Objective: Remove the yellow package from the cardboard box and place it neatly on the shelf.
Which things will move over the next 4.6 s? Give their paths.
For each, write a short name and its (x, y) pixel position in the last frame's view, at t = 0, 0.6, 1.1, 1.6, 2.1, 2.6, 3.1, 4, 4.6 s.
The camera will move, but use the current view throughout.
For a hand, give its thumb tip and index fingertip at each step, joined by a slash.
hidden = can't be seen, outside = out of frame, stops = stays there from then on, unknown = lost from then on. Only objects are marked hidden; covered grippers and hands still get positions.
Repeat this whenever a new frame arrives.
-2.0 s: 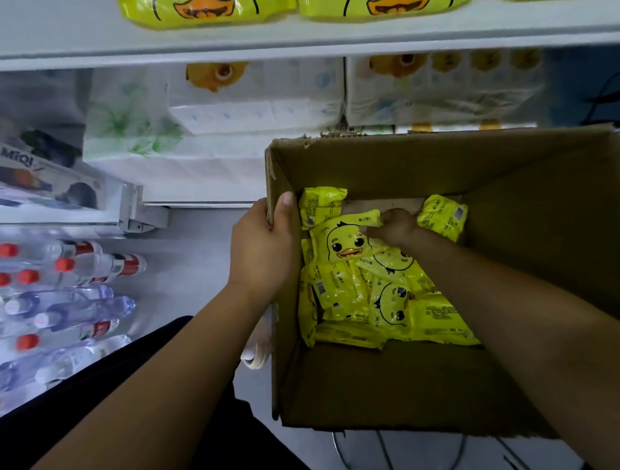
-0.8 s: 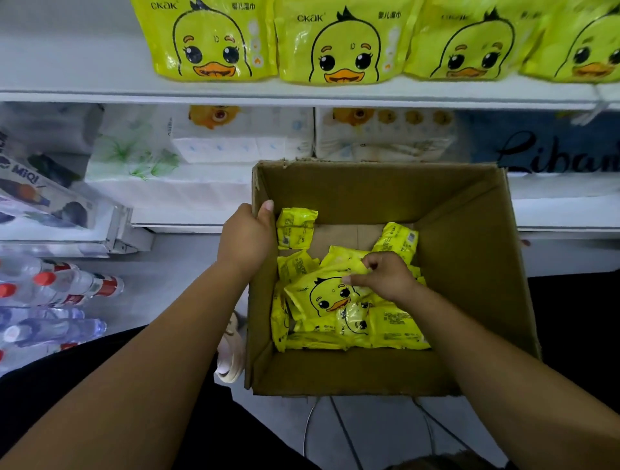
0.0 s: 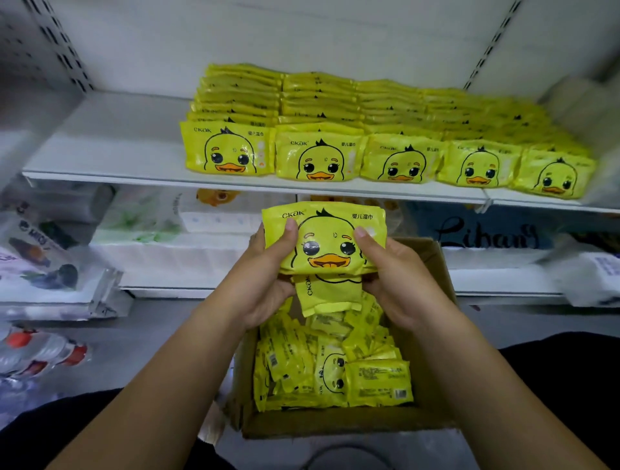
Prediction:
yellow duck wipes pack: (325, 240) (307, 219) (280, 192) (259, 164) (209, 145) (193, 125) (155, 142) (156, 72) (165, 82)
yellow duck wipes pack: (328, 293) (277, 275) (238, 250) (232, 244) (199, 220) (178, 208) (128, 196) (105, 137) (115, 133)
left hand: (296, 221)/(299, 217) (259, 190)/(280, 195) (196, 156)/(230, 167) (194, 168)/(222, 179) (137, 158)/(171, 163) (104, 138)/(149, 162) (85, 128)/(106, 167) (82, 133)/(65, 126) (96, 126)/(74, 115)
right hand: (358, 232)/(345, 232) (354, 173)/(351, 178) (326, 140)/(316, 146) (302, 102)/(296, 115) (272, 136)/(269, 137) (263, 120)/(254, 121) (161, 138)/(165, 92) (151, 68)/(157, 54) (163, 81)/(161, 57)

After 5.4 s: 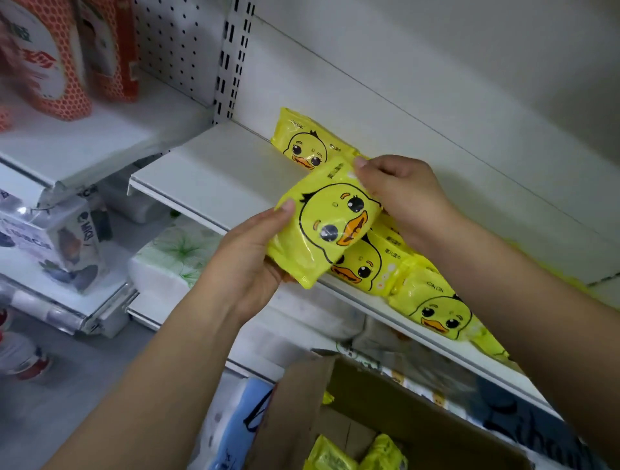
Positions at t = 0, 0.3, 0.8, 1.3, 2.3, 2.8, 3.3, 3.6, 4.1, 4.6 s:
yellow duck wipes pack: (325, 223) (336, 244) (343, 255) (331, 235) (344, 227) (313, 215) (290, 135) (295, 150) (296, 151) (304, 150)
left hand: (294, 209)/(305, 206) (279, 226)/(301, 229) (274, 219)/(304, 225) (273, 227)/(297, 231) (265, 215)/(289, 222) (240, 196)/(267, 208) (249, 218)/(231, 211) (253, 221)/(233, 219) (250, 220)/(234, 224) (293, 253)/(268, 244)
right hand: (351, 159)/(351, 178) (398, 200)/(387, 229) (413, 215)/(403, 220) (396, 225)/(382, 238) (401, 244)/(399, 243) (325, 223)/(325, 205) (294, 136)/(309, 131) (297, 149)/(308, 131) (305, 155)/(325, 132) (365, 204)/(377, 172)

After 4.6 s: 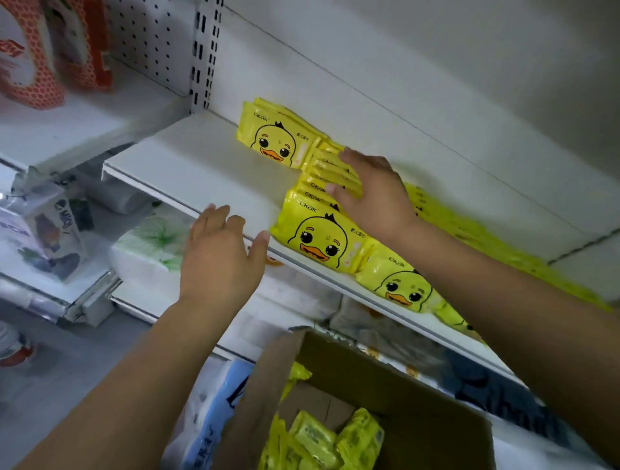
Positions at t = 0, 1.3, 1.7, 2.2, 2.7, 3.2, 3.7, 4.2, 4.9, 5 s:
left hand: (261, 232)/(239, 226) outside/(258, 424) outside/(256, 420) outside outside outside outside outside outside outside
right hand: (329, 186)/(342, 157) outside outside outside outside outside outside outside outside outside

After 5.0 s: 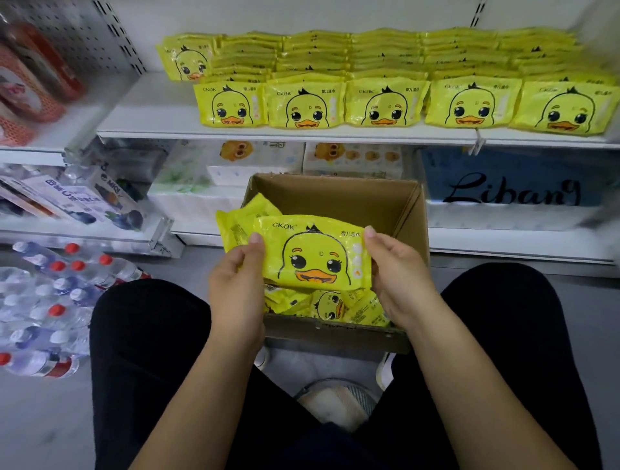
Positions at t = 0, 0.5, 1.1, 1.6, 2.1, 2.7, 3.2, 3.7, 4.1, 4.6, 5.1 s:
yellow duck wipes pack: (312, 254) (320, 255) (292, 254) (301, 239) (294, 214) (235, 183) (191, 156) (150, 72) (182, 67) (187, 68) (164, 63)
yellow duck wipes pack: (244, 223) (260, 214) (221, 209) (249, 273) (249, 261) (175, 207) (139, 155) (97, 135) (126, 120) (140, 121) (175, 122)
left hand: (261, 230)/(273, 254) (259, 227)/(265, 263) (226, 222)/(237, 230) (225, 210)/(245, 250) (228, 224)/(244, 254) (165, 187)/(175, 218) (134, 135)/(141, 162) (89, 133)/(82, 126) (117, 117)/(101, 111) (131, 119)/(114, 121) (163, 117)/(169, 109)
right hand: (361, 228)/(351, 233) (381, 213)/(381, 246) (357, 209)/(358, 246) (369, 199)/(369, 238) (351, 219)/(338, 210) (280, 175)/(278, 157) (173, 157)/(198, 150) (145, 77)/(158, 68) (179, 64)/(186, 55) (183, 56)/(191, 37) (148, 78)/(161, 76)

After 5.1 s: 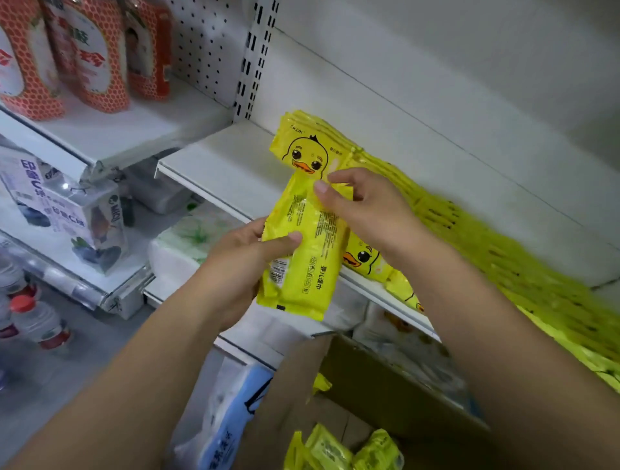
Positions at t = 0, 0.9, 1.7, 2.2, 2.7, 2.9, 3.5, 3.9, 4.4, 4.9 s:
yellow duck wipes pack: (305, 248) (350, 270) (338, 265) (352, 255) (363, 251) (363, 248) (351, 239) (302, 158) stops
left hand: (299, 239)/(305, 225) (308, 226)/(341, 262) (259, 211)/(302, 235) (318, 262)/(333, 290) (337, 264)/(333, 290) (357, 276)/(358, 287) (323, 253)/(327, 256) (256, 209)/(250, 202) (271, 207)/(250, 200) (274, 211)/(253, 210)
right hand: (312, 184)/(321, 182) (404, 239)/(398, 270) (399, 220)/(383, 225) (417, 233)/(406, 243) (423, 233)/(424, 253) (421, 218)/(415, 233) (355, 228)/(350, 215) (317, 169)/(324, 163) (307, 157)/(315, 143) (312, 161)/(325, 140)

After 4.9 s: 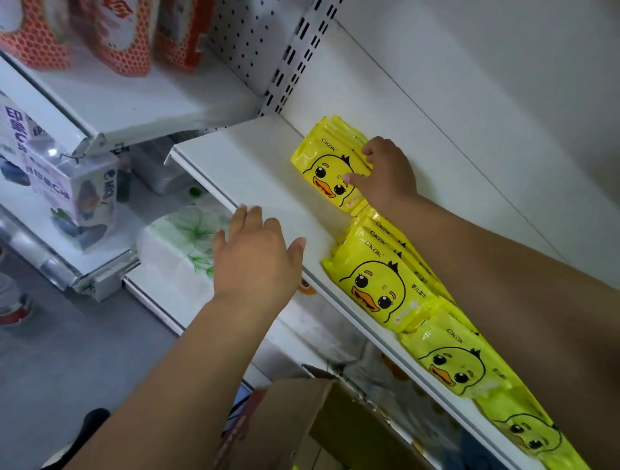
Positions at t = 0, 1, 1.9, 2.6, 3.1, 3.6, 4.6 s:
yellow duck wipes pack: (331, 172) (347, 187) stops
left hand: (297, 234)/(271, 224) outside/(320, 407) outside/(276, 453) outside/(280, 452) outside/(278, 459) outside outside
right hand: (344, 178)/(363, 158) outside outside outside/(249, 458) outside outside outside

